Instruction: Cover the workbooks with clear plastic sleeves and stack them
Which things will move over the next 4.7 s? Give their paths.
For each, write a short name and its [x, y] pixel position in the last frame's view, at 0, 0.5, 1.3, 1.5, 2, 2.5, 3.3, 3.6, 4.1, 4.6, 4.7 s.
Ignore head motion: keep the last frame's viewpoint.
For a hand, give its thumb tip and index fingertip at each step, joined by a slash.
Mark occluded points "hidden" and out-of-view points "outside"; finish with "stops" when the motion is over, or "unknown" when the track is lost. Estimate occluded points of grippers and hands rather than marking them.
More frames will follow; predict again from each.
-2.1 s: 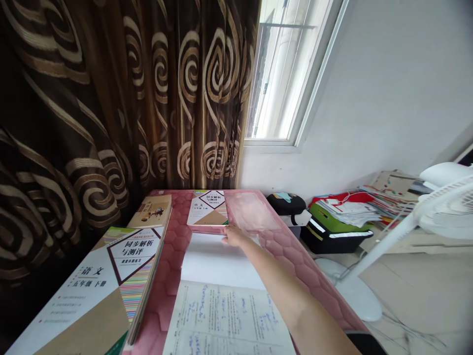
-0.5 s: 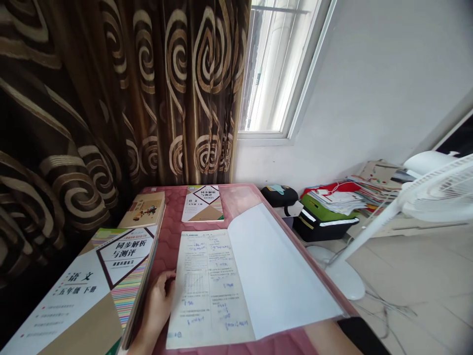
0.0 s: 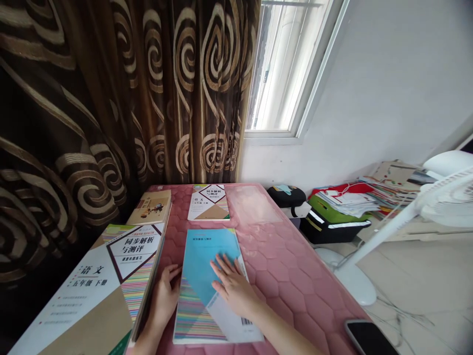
blue and white math workbook: [214, 280] [212, 280] [213, 281] [214, 280] [226, 281] stops
right hand: [211, 282]/[209, 262] [185, 266]/[183, 250] [227, 315]/[222, 287] [246, 284]/[240, 273] [257, 270]/[251, 262] [240, 282]/[239, 263] [215, 266]/[210, 251] [226, 236]/[229, 227] [227, 237]/[230, 227] [222, 301]/[220, 275] [242, 305]/[241, 279]

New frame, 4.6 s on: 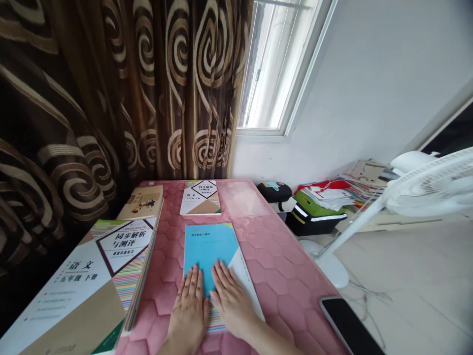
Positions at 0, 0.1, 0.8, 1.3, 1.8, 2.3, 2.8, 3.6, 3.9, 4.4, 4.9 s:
left hand: [203, 298]/[202, 272] [203, 297]/[202, 271] [180, 305]/[177, 294] [206, 268]/[198, 281] [241, 282]/[239, 266] [222, 259]/[216, 245] [204, 227]/[199, 218] [201, 228]/[196, 218] [210, 237]/[204, 225] [203, 284]/[201, 263] [202, 284]/[203, 262]
right hand: [213, 289]/[211, 265] [231, 292]/[230, 268] [225, 290]/[226, 270] [204, 264]/[199, 250] [231, 241]/[226, 249] [235, 243]/[234, 243] [236, 243]/[234, 239] [215, 230]/[220, 220] [219, 230]/[223, 220] [212, 238]/[213, 227] [237, 276]/[235, 257]

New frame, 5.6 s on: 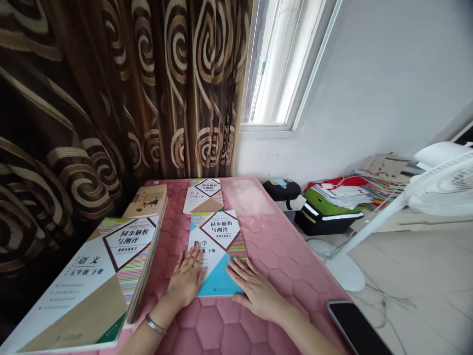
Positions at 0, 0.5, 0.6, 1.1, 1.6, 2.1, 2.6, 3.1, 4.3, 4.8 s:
blue and white math workbook: [218, 250] [217, 248] [216, 249] [217, 249] [217, 249] [217, 250] [217, 249] [218, 250] [203, 284] [216, 258]
left hand: [204, 269]/[204, 250] [206, 288]/[213, 269] [211, 300]/[217, 279] [208, 294]/[215, 283] [187, 296]/[193, 281] [188, 296]/[194, 284] [209, 295]/[216, 289] [187, 294]/[194, 286] unknown
right hand: [233, 297]/[224, 268] [236, 293]/[227, 272] [234, 294]/[227, 277] [223, 294]/[221, 289] [256, 290]/[248, 283] [251, 293]/[246, 282] [226, 293]/[223, 288] [258, 290]/[249, 283] [220, 239]/[223, 234] [250, 246]/[256, 256]

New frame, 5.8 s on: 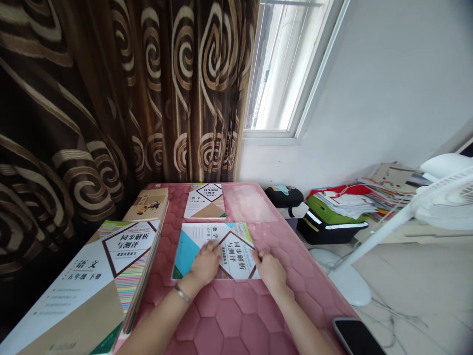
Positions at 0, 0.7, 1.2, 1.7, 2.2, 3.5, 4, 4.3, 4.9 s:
blue and white math workbook: [217, 249] [218, 250] [218, 250] [217, 251] [218, 250] [216, 250] [216, 265] [213, 272] [212, 241]
left hand: [216, 258]/[220, 247] [209, 279]/[216, 267] [169, 280]/[182, 272] [178, 281]/[189, 272] [199, 278]/[210, 272] [208, 276]/[216, 270] [182, 277]/[194, 270] [177, 263]/[187, 256] [185, 235]/[188, 233]
right hand: [254, 251]/[258, 260] [223, 279]/[222, 275] [263, 275]/[256, 274] [252, 279]/[249, 274] [233, 277]/[228, 275] [226, 238]/[219, 233] [231, 244]/[233, 245] [238, 264]/[241, 267] [233, 239]/[232, 242]

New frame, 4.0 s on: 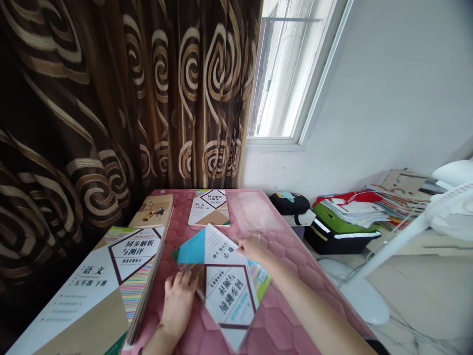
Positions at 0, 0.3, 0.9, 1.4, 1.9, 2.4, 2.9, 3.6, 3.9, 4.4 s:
blue and white math workbook: [222, 273] [218, 281] [217, 248] [220, 247] [219, 248] [218, 248] [218, 247] [220, 248] [219, 247] [218, 273]
left hand: [187, 285]/[199, 278] [182, 270]/[192, 264] [190, 241]/[193, 240] [198, 246]/[202, 245] [216, 284]/[220, 277] [185, 283]/[192, 278] [211, 284]/[219, 280] [186, 283]/[197, 280] [184, 284]/[195, 279] [180, 275]/[183, 267]
right hand: [237, 252]/[239, 253] [244, 274]/[247, 277] [239, 246]/[238, 250] [242, 245]/[240, 246] [223, 286]/[225, 278] [256, 283]/[248, 277] [227, 287]/[228, 278] [247, 268]/[244, 271] [240, 243]/[236, 240] [239, 313]/[228, 308]

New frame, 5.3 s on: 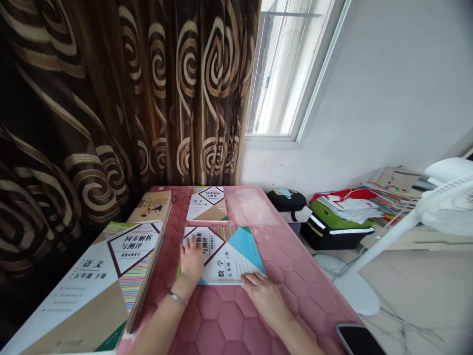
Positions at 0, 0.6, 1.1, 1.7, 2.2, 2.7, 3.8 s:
blue and white math workbook: [220, 254] [221, 255] [219, 254] [220, 254] [219, 254] [220, 255] [227, 281]
left hand: [197, 254]/[203, 246] [215, 282]/[219, 285] [172, 284]/[187, 282] [216, 281]/[221, 286] [179, 281]/[189, 283] [171, 285]/[189, 281] [187, 256]/[196, 252]
right hand: [248, 282]/[239, 279] [225, 281]/[223, 286] [269, 281]/[261, 282] [225, 283]/[221, 287] [267, 282]/[259, 282] [266, 281]/[259, 282] [248, 265]/[250, 262]

